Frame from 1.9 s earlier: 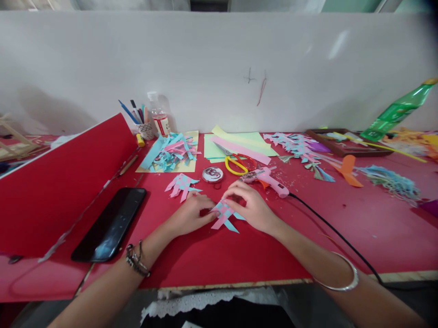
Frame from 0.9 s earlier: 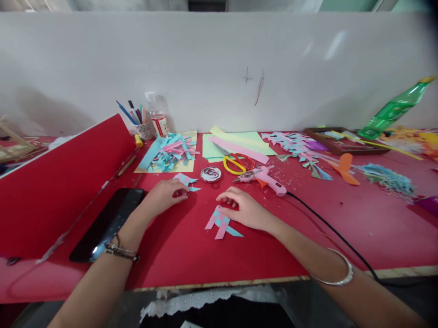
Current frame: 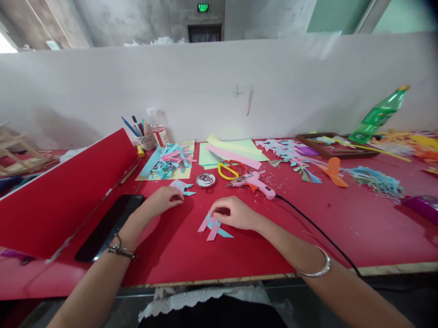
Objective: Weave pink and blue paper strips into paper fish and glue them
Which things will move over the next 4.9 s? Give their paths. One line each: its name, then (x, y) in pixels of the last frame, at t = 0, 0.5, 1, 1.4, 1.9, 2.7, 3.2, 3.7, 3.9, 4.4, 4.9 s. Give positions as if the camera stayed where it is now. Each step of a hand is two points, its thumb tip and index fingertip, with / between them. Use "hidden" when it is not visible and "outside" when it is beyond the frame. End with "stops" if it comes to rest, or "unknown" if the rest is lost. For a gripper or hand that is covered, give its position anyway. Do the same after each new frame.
pink and blue woven paper fish: (213, 223) (214, 223) (213, 222) (214, 222) (214, 221) (215, 221) (211, 218) (209, 218) (209, 216) (206, 207) (210, 214)
pink and blue woven paper fish: (179, 186) (179, 186) (179, 186) (179, 186) (179, 186) (179, 186) (178, 182) (179, 181) (178, 181) (177, 176) (183, 213)
left hand: (183, 202)/(182, 203) (181, 201)/(181, 204) (181, 201)/(182, 203) (184, 200)/(184, 203) (184, 201)/(184, 202) (183, 196)/(182, 198) (179, 198)/(176, 192) (179, 198)/(181, 187) (179, 196)/(181, 187) (172, 186)/(172, 176) (168, 218)/(174, 206)
right hand: (216, 216)/(211, 219) (218, 212)/(211, 217) (219, 213)/(212, 216) (219, 212)/(211, 216) (219, 211)/(212, 215) (226, 206)/(215, 206) (224, 212)/(209, 210) (215, 208)/(206, 210) (215, 203)/(204, 207) (217, 196)/(205, 200) (224, 202)/(211, 203)

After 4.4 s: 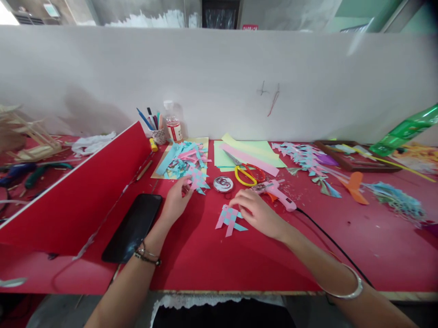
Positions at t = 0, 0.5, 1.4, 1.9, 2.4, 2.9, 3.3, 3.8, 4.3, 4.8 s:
pink and blue woven paper fish: (230, 217) (232, 223) (232, 222) (232, 222) (232, 222) (233, 223) (233, 224) (235, 223) (233, 225) (233, 228)
pink and blue woven paper fish: (197, 179) (205, 219) (205, 224) stops
black smartphone: (133, 227) (133, 227) (133, 227) (133, 227) (133, 227) (133, 227) (133, 227) (143, 222) (139, 221) (139, 221)
left hand: (191, 189)/(191, 178) (190, 223)/(194, 210) (200, 193)/(200, 191) (199, 191)/(199, 194) (211, 184)/(214, 185) (222, 183)/(226, 181) (220, 181)/(223, 182) (153, 217)/(141, 199) (176, 201)/(170, 185) (200, 190)/(195, 179)
right hand: (241, 206)/(229, 210) (246, 211)/(233, 212) (245, 214)/(237, 217) (245, 215)/(237, 218) (246, 215)/(237, 218) (246, 215)/(238, 218) (246, 215)/(237, 219) (248, 216)/(235, 219) (246, 215)/(230, 218) (243, 219)/(235, 226)

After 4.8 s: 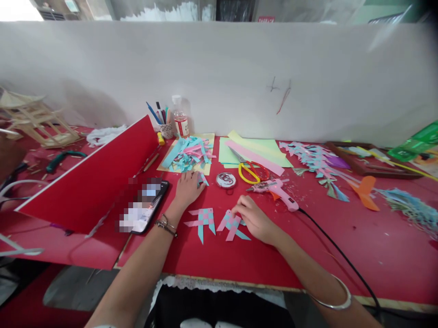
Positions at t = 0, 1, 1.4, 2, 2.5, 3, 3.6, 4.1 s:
pink and blue woven paper fish: (199, 179) (200, 183) (200, 183) (201, 183) (203, 184) (206, 187) (205, 189) (206, 190)
left hand: (203, 184)/(198, 173) (200, 182)/(197, 170) (201, 182)/(197, 172) (202, 183)/(199, 173) (198, 182)/(199, 172) (202, 184)/(202, 173) (205, 186)/(202, 183) (205, 187)/(204, 183)

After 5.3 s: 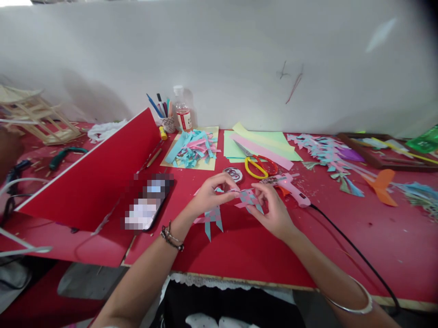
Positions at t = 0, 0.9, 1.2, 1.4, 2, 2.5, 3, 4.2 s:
pink and blue woven paper fish: (248, 198) (236, 192) (234, 192) (234, 194) (238, 195) (240, 194) (239, 194) (240, 198)
pink and blue woven paper fish: (250, 202) (255, 223) stops
left hand: (240, 195)/(237, 193) (233, 184)/(231, 182) (239, 194)/(236, 186) (241, 198)/(238, 194) (239, 194)/(230, 202) (234, 192)/(224, 200) (166, 195)/(153, 178) (235, 193)/(227, 203)
right hand: (249, 205)/(252, 186) (245, 210)/(242, 202) (246, 208)/(241, 208) (248, 205)/(245, 212) (249, 204)/(249, 215) stops

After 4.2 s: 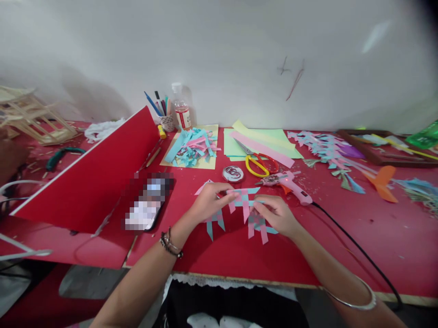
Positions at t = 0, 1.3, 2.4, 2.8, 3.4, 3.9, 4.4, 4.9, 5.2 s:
pink and blue woven paper fish: (242, 197) (241, 195) (238, 197) (237, 200) (239, 196) (239, 196) (247, 190) (246, 191) (241, 185)
left hand: (237, 192)/(228, 202) (236, 190)/(223, 203) (245, 207)/(229, 213) (245, 207)/(231, 213) (246, 207)/(235, 212) (244, 203)/(228, 212) (240, 195)/(238, 206) (239, 196)/(237, 207) (236, 190)/(235, 204)

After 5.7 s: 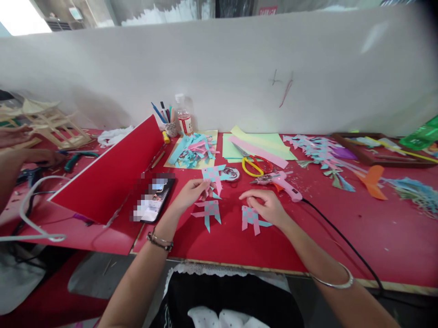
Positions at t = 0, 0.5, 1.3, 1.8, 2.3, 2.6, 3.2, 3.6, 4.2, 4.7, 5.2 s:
pink and blue woven paper fish: (211, 176) (204, 184) stops
left hand: (211, 181)/(213, 192) (201, 187)/(198, 197) (213, 210)/(216, 202) (209, 206)/(214, 200) (141, 209)/(137, 194) (147, 210)/(139, 195) (148, 199)/(145, 189) (217, 212)/(218, 197) (168, 201)/(164, 186) (153, 200)/(137, 184) (153, 178)/(153, 174)
right hand: (250, 199)/(241, 200) (249, 199)/(240, 200) (257, 199)/(248, 201) (286, 189)/(284, 186) (287, 189)/(284, 187) (287, 189)/(284, 187) (290, 186)/(285, 185) (297, 185)/(287, 183) (288, 189)/(284, 185) stops

